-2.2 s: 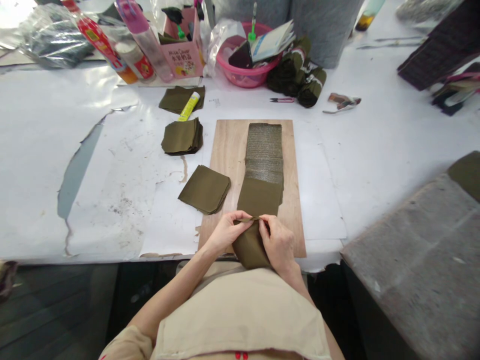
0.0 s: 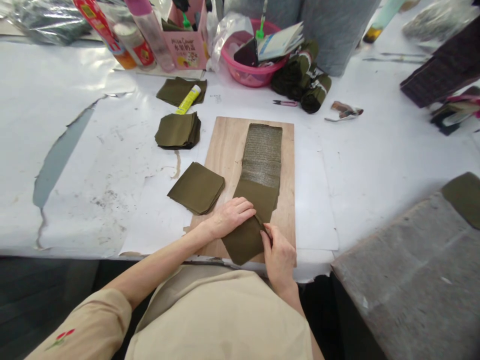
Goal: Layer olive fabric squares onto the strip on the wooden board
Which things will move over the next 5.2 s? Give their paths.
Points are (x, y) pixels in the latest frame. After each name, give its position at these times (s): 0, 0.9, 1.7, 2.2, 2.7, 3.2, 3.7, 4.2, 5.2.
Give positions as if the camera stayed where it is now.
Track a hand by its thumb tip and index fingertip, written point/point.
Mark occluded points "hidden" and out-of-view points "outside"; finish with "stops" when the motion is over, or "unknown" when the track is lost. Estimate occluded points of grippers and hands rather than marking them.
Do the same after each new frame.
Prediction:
olive fabric square: (244, 239) (243, 239) (244, 240) (244, 240) (245, 240) (245, 241) (245, 239) (244, 235) (217, 201)
left hand: (251, 215)/(255, 214) (249, 218)/(256, 215) (247, 221)/(257, 217) (246, 219)/(255, 213) (247, 220)/(257, 217) (246, 224)/(260, 221) (246, 223)/(259, 219) (238, 208)/(246, 201) (204, 185)/(207, 188)
right hand: (265, 232)/(262, 225) (265, 233)/(261, 221) (264, 233)/(262, 221) (265, 234)/(262, 221) (269, 234)/(267, 225) (269, 234)/(267, 225) (269, 235)/(267, 225) (269, 234)/(268, 225) (282, 227)/(284, 224)

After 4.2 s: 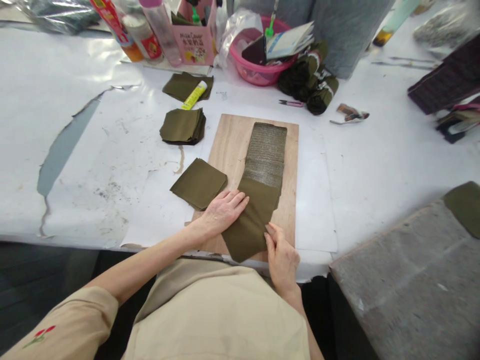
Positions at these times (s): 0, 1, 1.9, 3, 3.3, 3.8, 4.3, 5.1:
olive fabric square: (245, 232) (221, 197) (198, 177) (199, 183) stops
olive fabric square: (260, 196) (260, 196) (255, 197) (314, 198) (277, 229) (252, 234) (243, 240) (243, 242)
left hand: (240, 206)/(248, 199) (208, 181)/(211, 184) (216, 195)/(221, 192) (249, 200)/(252, 187) (247, 198)/(251, 193) (242, 225)/(244, 223) (242, 223)/(246, 221) (247, 220)/(257, 213)
right hand: (270, 232)/(269, 224) (283, 226)/(285, 224) (255, 215)/(251, 216) (319, 221)/(315, 215) (275, 247)/(272, 249) (239, 255)/(234, 256) (260, 222)/(261, 222) (260, 222)/(261, 224)

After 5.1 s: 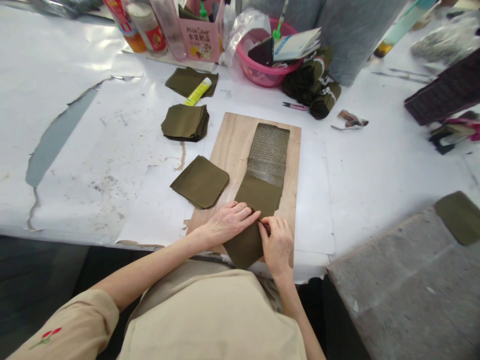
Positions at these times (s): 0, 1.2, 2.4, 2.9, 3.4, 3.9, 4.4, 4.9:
right hand: (261, 223)/(261, 225) (262, 225)/(257, 217) (262, 226)/(257, 217) (263, 226)/(256, 218) (263, 226)/(258, 219) (265, 228)/(259, 220) (266, 232)/(261, 223) (268, 235)/(263, 225)

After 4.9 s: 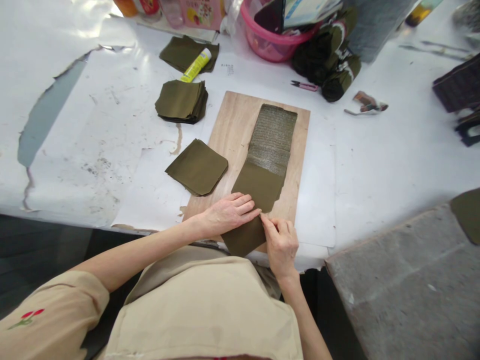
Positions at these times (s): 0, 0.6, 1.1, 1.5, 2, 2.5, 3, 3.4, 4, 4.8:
left hand: (248, 213)/(257, 211) (251, 218)/(260, 215) (251, 220)/(261, 218) (253, 221)/(261, 221) (255, 222)/(263, 223) (255, 224)/(264, 224) (254, 225)/(265, 226) (255, 226)/(266, 227) stops
right hand: (267, 226)/(262, 215) (269, 230)/(265, 220) (271, 232)/(266, 222) (272, 234)/(268, 224) (273, 236)/(268, 226) (274, 236)/(270, 229) (274, 237)/(270, 229) (275, 238)/(272, 230) (277, 241)/(271, 232) (282, 244)/(274, 233)

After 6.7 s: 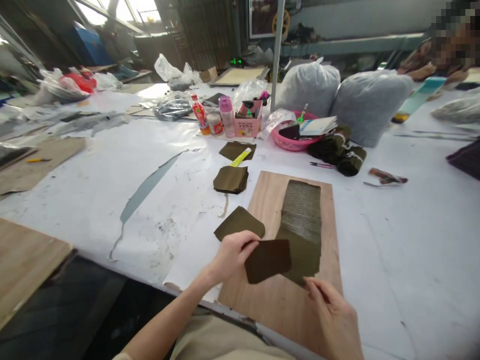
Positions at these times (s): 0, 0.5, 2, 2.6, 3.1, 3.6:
olive fabric square: (267, 260) (243, 232) stops
olive fabric square: (301, 257) (294, 254) (397, 286) (297, 303) (291, 311) (289, 317)
left hand: (257, 243)/(259, 244) (227, 226)/(231, 220) (291, 256)/(293, 240) (282, 286)/(281, 283) (277, 296)/(282, 286) (296, 286)/(302, 282)
right hand: (310, 285)/(305, 283) (290, 279)/(291, 269) (403, 305)/(399, 299) (279, 317)/(275, 322) (304, 292)/(306, 296) (304, 293)/(307, 294)

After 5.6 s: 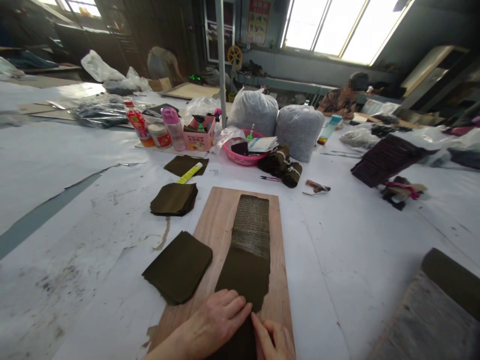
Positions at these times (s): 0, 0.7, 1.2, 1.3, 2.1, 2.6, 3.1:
olive fabric square: (239, 342) (231, 357) (231, 357) (231, 358) (232, 356) outside outside
left hand: (244, 314)/(251, 305) (238, 315)/(247, 303) (237, 315)/(247, 304) (236, 315)/(247, 304) (237, 312)/(246, 299) (237, 321)/(249, 311) (239, 324)/(251, 315)
right hand: (265, 329)/(253, 311) (258, 328)/(252, 313) (258, 329)/(251, 313) (258, 329)/(251, 314) (258, 328)/(250, 314) (257, 329)/(251, 314) (265, 339)/(257, 325)

